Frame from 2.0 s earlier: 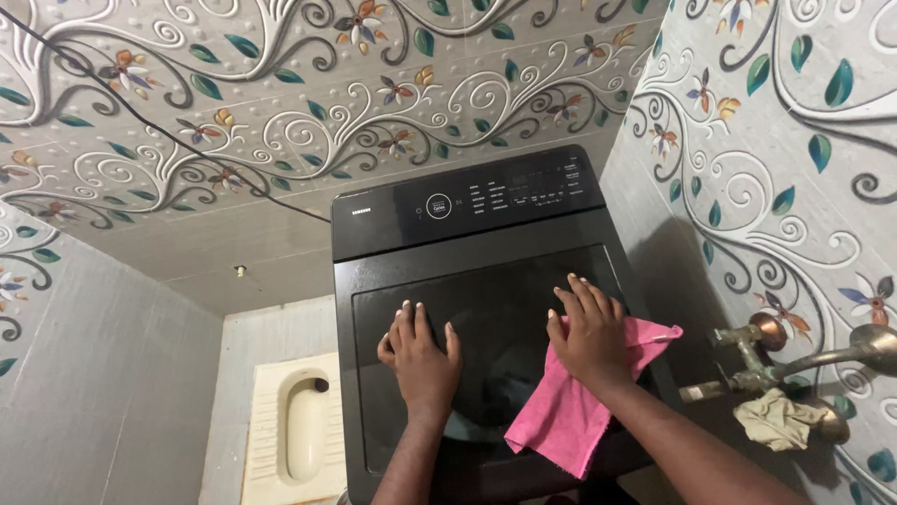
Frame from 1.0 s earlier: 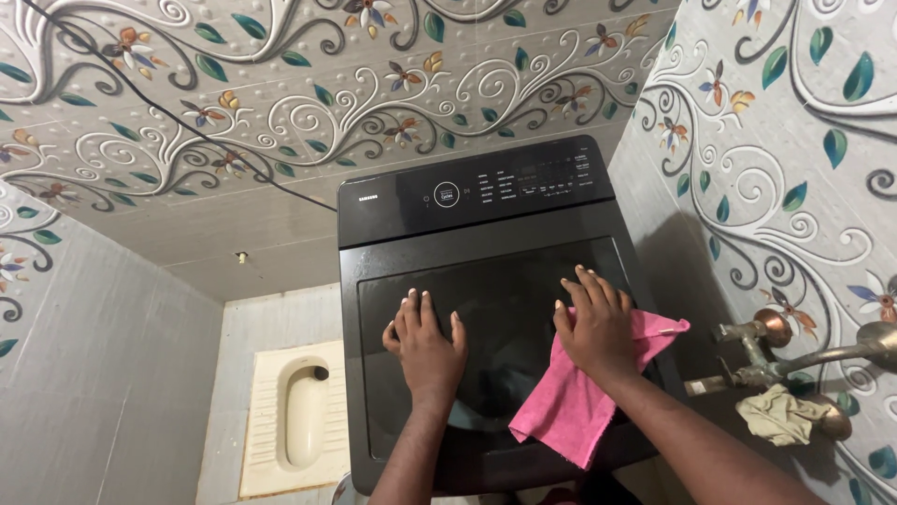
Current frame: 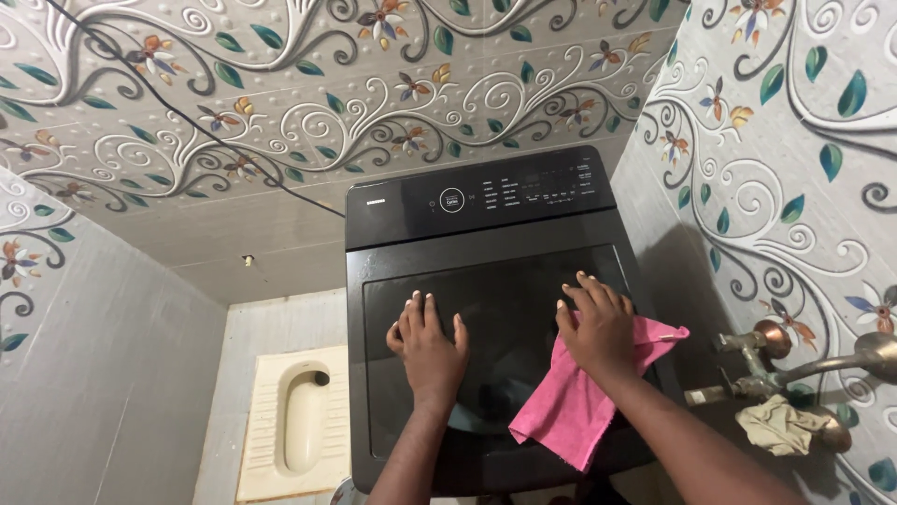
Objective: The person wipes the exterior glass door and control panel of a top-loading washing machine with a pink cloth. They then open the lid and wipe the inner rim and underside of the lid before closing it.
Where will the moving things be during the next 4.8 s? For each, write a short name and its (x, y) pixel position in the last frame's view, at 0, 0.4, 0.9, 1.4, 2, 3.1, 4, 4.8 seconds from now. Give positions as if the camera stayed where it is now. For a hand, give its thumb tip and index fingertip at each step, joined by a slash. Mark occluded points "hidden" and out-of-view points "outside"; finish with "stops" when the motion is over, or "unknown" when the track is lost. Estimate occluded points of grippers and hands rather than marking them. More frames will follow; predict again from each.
pink cloth: (582, 387) (585, 378) (539, 379) (629, 351) (523, 266) (608, 295) (387, 214) (580, 185)
left hand: (455, 318)/(427, 297) (456, 317)/(426, 295) (455, 314)/(429, 295) (460, 316)/(433, 295) (453, 313)/(435, 298) (359, 302)/(359, 306) (411, 310)/(370, 279) (415, 307)/(380, 289)
right hand: (563, 306)/(568, 288) (562, 354)/(584, 314) (501, 424)/(499, 364) (596, 352)/(622, 294) (486, 287)/(510, 235) (576, 309)/(596, 255) (360, 245)/(360, 196) (568, 184)/(600, 143)

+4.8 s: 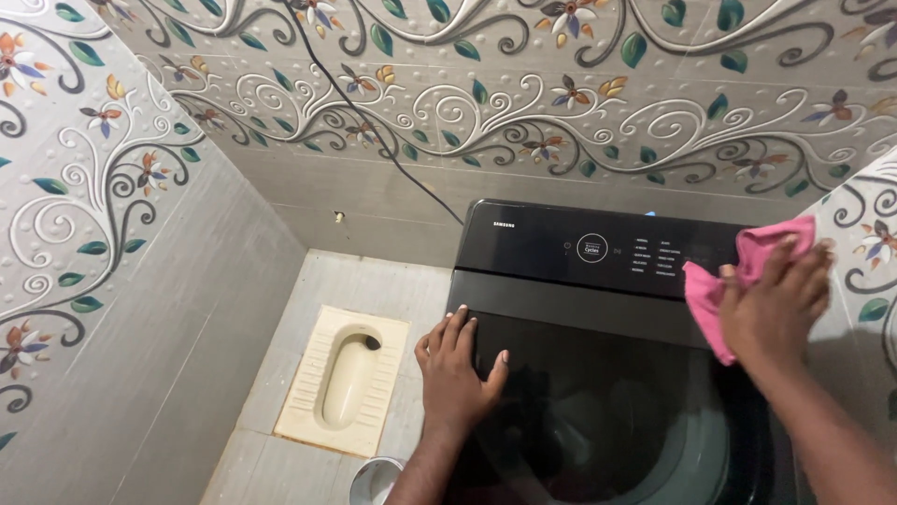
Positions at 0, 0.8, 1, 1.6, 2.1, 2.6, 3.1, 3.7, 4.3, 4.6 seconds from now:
pink cloth: (746, 281) (491, 239) (501, 235) (659, 255) (613, 309) (629, 346) (736, 302) (478, 282) (618, 342) (773, 411)
left hand: (502, 355)/(470, 321) (497, 354)/(469, 322) (495, 352)/(468, 322) (494, 348)/(468, 322) (493, 349)/(467, 321) (493, 350)/(468, 323) (496, 351)/(468, 321) (490, 348)/(440, 308) (470, 341)/(448, 319) (474, 341)/(456, 325)
right hand: (724, 268)/(789, 235) (458, 242)/(475, 188) (486, 224)/(518, 168) (639, 280)/(650, 240) (572, 308)/(563, 248) (595, 343)/(637, 299) (702, 254)/(801, 251) (454, 321)/(451, 273) (597, 344)/(602, 301) (747, 403)/(768, 354)

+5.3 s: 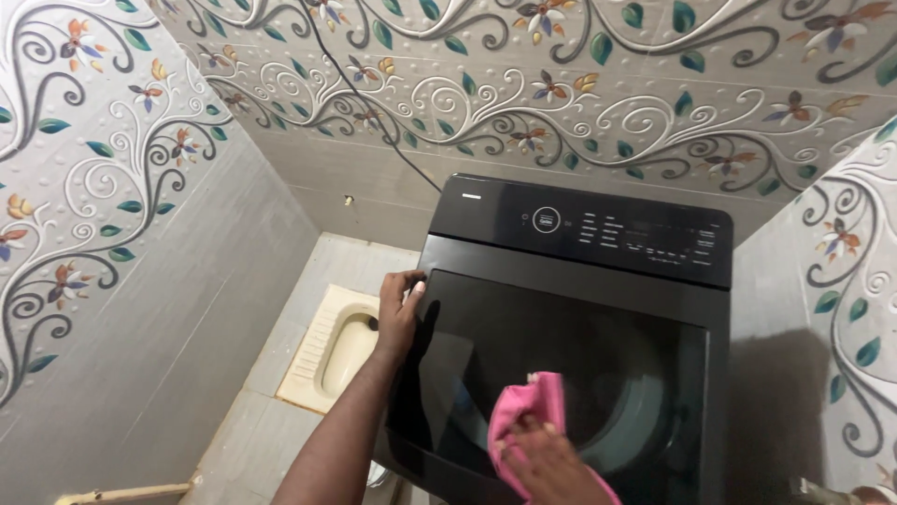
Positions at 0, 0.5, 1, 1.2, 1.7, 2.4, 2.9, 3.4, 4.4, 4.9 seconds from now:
pink cloth: (538, 435) (426, 354) (443, 266) (491, 276) (686, 333) (432, 326) (582, 423) (661, 343) (560, 421) (638, 440)
left hand: (420, 285)/(421, 274) (386, 271)/(409, 259) (402, 265)/(409, 254) (414, 262)/(414, 258) (417, 258)/(415, 251) (401, 245)/(415, 244) (415, 250)/(408, 243) stops
right hand: (525, 479)/(509, 445) (381, 386)/(402, 322) (417, 276)/(431, 230) (491, 284)/(494, 249) (667, 336)/(703, 300) (397, 348)/(423, 307) (559, 457)/(592, 400) (635, 342)/(685, 310) (531, 442)/(565, 386) (614, 465)/(650, 404)

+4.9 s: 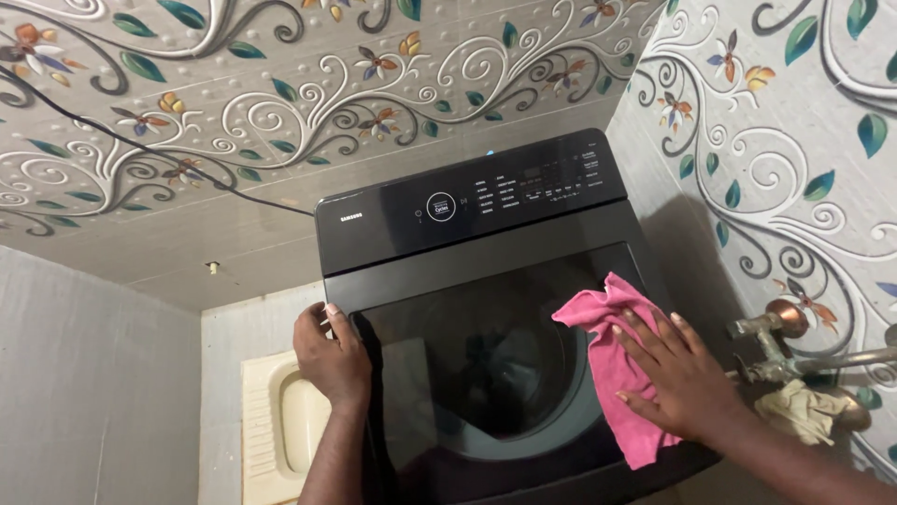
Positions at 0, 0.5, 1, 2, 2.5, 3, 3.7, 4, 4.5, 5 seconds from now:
pink cloth: (626, 362) (602, 360) (604, 365) (573, 399) (620, 363) (623, 363) (625, 363) stops
left hand: (331, 307)/(324, 307) (332, 307)/(323, 305) (332, 308)/(326, 308) (337, 309)/(333, 311) (513, 399)/(459, 330) (545, 396)/(485, 335) (546, 388)/(483, 334) (545, 387)/(479, 336) (552, 400)/(480, 349) (559, 407)/(487, 354)
right hand: (619, 394)/(620, 325) (597, 407)/(599, 335) (582, 415)/(588, 335) (569, 421)/(586, 360) (609, 374)/(638, 328) stops

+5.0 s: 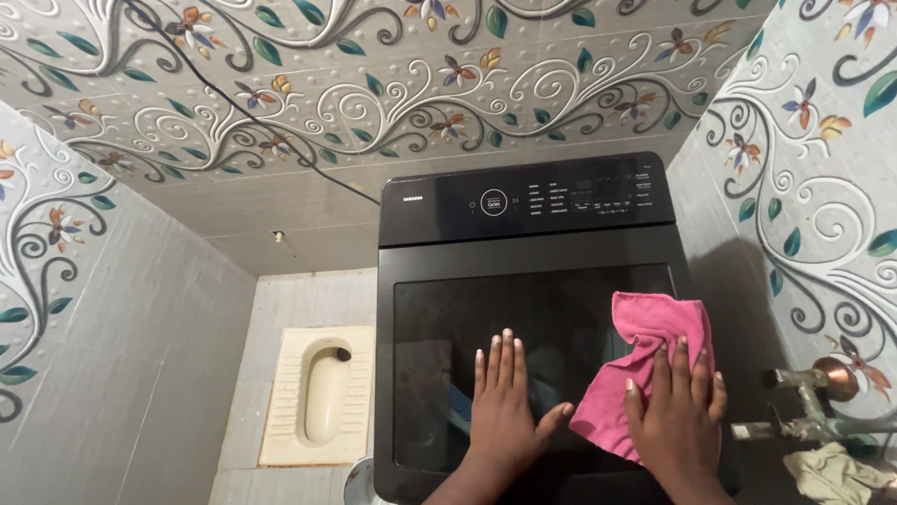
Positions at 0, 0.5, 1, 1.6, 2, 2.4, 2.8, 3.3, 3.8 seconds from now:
pink cloth: (648, 373) (485, 358) (592, 319) (513, 313) (421, 354) (421, 354) (421, 354) (418, 353) (482, 442)
left hand: (570, 403)/(510, 340) (447, 349)/(423, 324) (381, 319)/(372, 310) (386, 322)/(370, 306) (392, 328)/(374, 299) (393, 327)/(375, 298) (393, 330)/(374, 301) (361, 326)/(361, 300) (374, 323)/(371, 302)
right hand: (631, 386)/(666, 349) (457, 377)/(451, 328) (569, 339)/(593, 285) (461, 337)/(488, 285) (448, 355)/(452, 322) (468, 348)/(486, 301) (469, 349)/(485, 304) (391, 377)/(394, 327) (475, 483)/(452, 443)

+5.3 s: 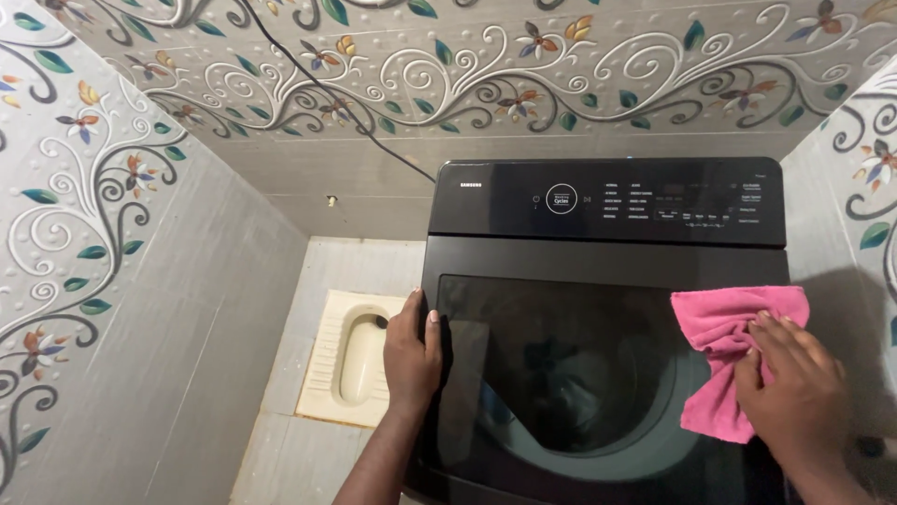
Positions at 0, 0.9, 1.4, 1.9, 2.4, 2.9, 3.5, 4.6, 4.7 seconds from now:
pink cloth: (737, 356) (740, 360) (742, 454) (734, 345) (758, 437) (755, 377) (758, 436) (748, 447) (743, 386)
right hand: (754, 352)/(759, 333) (710, 365)/(743, 310) (688, 481)/(713, 423) (687, 343)/(725, 291) (725, 457)/(747, 400) (739, 368)/(766, 330) (743, 439)/(768, 400) (705, 434)/(751, 385) (708, 379)/(758, 333)

